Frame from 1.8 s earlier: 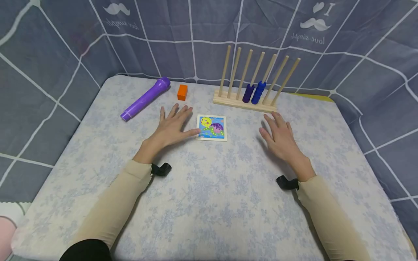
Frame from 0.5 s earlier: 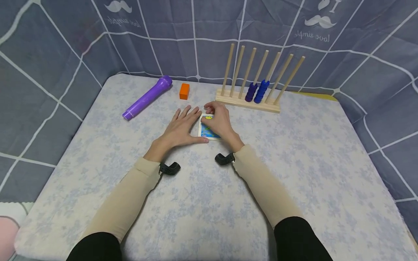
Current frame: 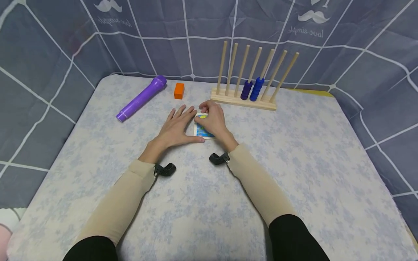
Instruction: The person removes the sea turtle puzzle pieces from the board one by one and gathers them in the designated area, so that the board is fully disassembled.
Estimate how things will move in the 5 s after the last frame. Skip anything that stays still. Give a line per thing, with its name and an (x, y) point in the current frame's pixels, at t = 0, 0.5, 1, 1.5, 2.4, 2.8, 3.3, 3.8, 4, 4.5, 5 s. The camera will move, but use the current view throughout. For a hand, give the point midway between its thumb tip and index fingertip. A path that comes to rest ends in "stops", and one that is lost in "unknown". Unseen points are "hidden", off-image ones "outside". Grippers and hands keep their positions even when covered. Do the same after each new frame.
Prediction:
yellow and blue turtle head corner puzzle piece: (202, 117) (203, 117) hidden hidden (205, 118) (226, 114) (240, 118) (240, 116) (240, 117) hidden hidden
right hand: (196, 112) (195, 112) (195, 112) (196, 111) (200, 113) (223, 107) (237, 112) (233, 117) (233, 117) (235, 114) (228, 112)

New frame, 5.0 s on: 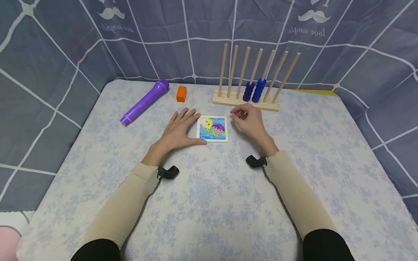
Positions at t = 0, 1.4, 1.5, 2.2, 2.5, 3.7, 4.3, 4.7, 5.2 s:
blue and yellow edge puzzle piece: (212, 122) (211, 120) (211, 121) (214, 123) (214, 124) (251, 119) stops
right hand: (230, 114) (206, 119) (206, 120) (209, 125) (209, 125) (250, 116) (251, 120) (251, 120) (245, 119)

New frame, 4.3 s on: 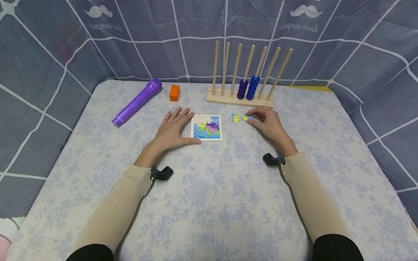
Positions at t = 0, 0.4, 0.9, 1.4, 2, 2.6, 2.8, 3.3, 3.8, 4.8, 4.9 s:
blue sky corner puzzle piece: (215, 120) (215, 120) (215, 120) (215, 120) (215, 120) (215, 119) (213, 119) (214, 120) (214, 122) (247, 117) (251, 118)
right hand: (245, 118) (245, 118) (239, 117) (235, 118) (216, 114) (211, 118) (212, 119) (210, 120) (210, 124) (245, 112) (250, 112)

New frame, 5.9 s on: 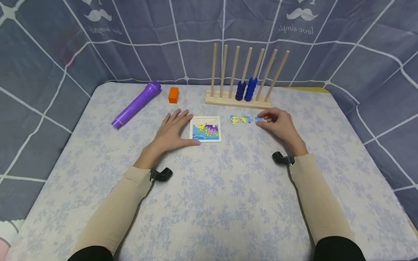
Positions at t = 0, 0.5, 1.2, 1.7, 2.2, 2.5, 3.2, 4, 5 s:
blue and yellow turtle chin puzzle piece: (198, 128) (198, 128) (198, 128) (198, 128) (199, 128) (199, 127) (218, 127) (235, 130) (235, 129)
right hand: (257, 119) (257, 118) (219, 122) (195, 129) (195, 129) (194, 128) (218, 122) (232, 130) (237, 123)

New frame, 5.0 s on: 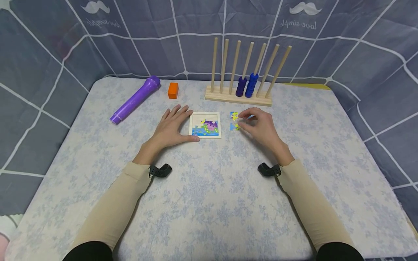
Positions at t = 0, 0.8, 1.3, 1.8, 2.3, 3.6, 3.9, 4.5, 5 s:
yellow and purple turtle body puzzle piece: (206, 125) (205, 124) (205, 123) (205, 122) (212, 118) (248, 125) stops
right hand: (237, 120) (204, 121) (199, 124) (198, 123) (208, 117) (246, 126) stops

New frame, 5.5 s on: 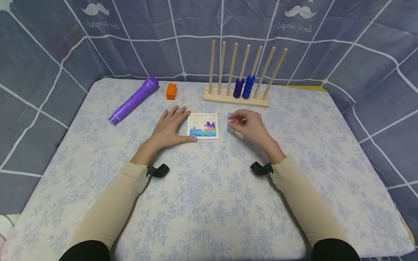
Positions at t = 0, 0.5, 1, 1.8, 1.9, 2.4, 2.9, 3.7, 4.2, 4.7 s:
purple turtle shell puzzle piece: (210, 125) (210, 126) (211, 124) (221, 120) (229, 118) (257, 126) stops
right hand: (227, 123) (211, 126) (212, 125) (222, 117) (231, 116) (259, 123) (257, 128) (252, 124) (205, 124) (195, 129)

